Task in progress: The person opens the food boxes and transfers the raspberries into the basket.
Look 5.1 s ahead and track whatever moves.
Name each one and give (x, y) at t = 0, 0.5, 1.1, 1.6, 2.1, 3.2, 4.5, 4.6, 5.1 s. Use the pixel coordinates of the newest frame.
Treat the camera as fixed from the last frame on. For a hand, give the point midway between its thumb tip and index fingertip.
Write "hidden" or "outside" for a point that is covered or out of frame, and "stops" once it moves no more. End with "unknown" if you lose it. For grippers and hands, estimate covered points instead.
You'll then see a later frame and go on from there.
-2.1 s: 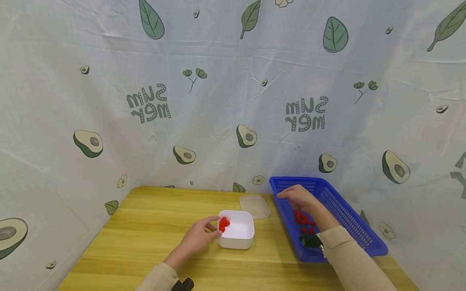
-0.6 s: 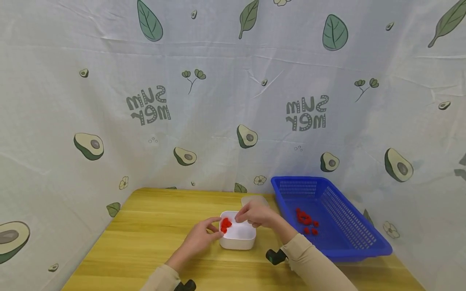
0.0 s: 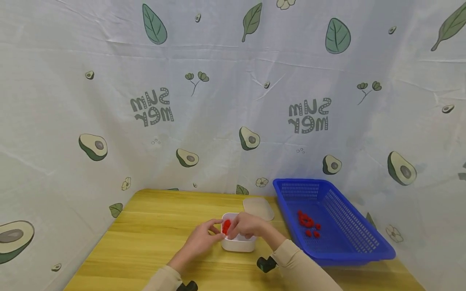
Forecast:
red raspberry: (225, 231) (225, 231) (225, 231) (225, 231) (225, 231) (225, 232) (243, 215) (245, 213) (261, 206)
right hand: (236, 239) (236, 242) (236, 237) (235, 235) (237, 235) (235, 236) (253, 217) (256, 215) (272, 209)

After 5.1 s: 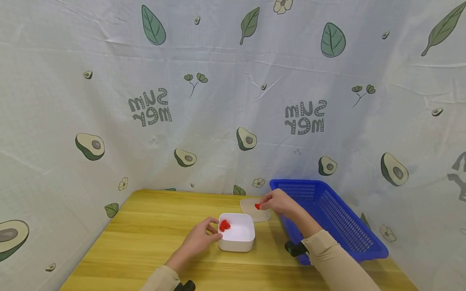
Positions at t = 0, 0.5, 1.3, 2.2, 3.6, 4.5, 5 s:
red raspberry: (258, 206) (275, 202) (298, 203) (312, 214) hidden hidden hidden
right hand: (269, 209) (286, 204) (309, 207) (328, 216) (275, 207) (251, 217) (242, 222)

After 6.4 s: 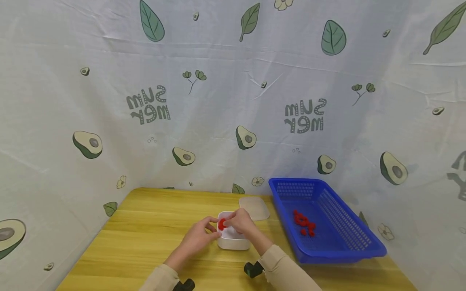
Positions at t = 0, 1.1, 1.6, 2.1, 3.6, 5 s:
red raspberry: (225, 225) (224, 224) (223, 224) (223, 220) (262, 200) (296, 211)
right hand: (232, 225) (229, 226) (230, 226) (232, 223) (273, 203) (309, 214)

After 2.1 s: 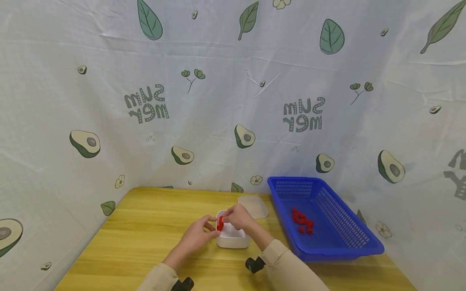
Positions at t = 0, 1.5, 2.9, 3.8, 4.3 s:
red raspberry: (222, 219) (261, 199) (295, 209) (301, 215) hidden
right hand: (231, 222) (271, 202) (307, 212) (316, 218) (298, 208)

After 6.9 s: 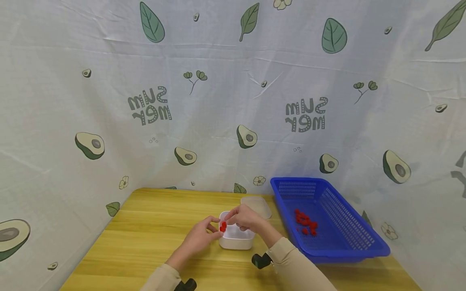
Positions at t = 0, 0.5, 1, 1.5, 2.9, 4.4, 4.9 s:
red raspberry: (223, 230) (223, 230) (223, 230) (222, 230) (224, 229) (240, 209) (254, 200)
right hand: (234, 224) (231, 229) (230, 231) (231, 234) (232, 234) (248, 211) (263, 203)

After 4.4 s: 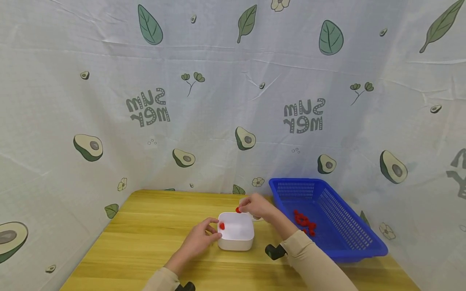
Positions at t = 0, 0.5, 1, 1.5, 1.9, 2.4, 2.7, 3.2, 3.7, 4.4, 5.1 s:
red raspberry: (239, 210) (252, 201) (269, 197) (284, 197) (295, 201) (306, 209) (310, 213) hidden hidden hidden hidden
right hand: (247, 212) (261, 204) (278, 198) (294, 198) (305, 204) (322, 211) (326, 213) (313, 207) (293, 202) (267, 203) (249, 211)

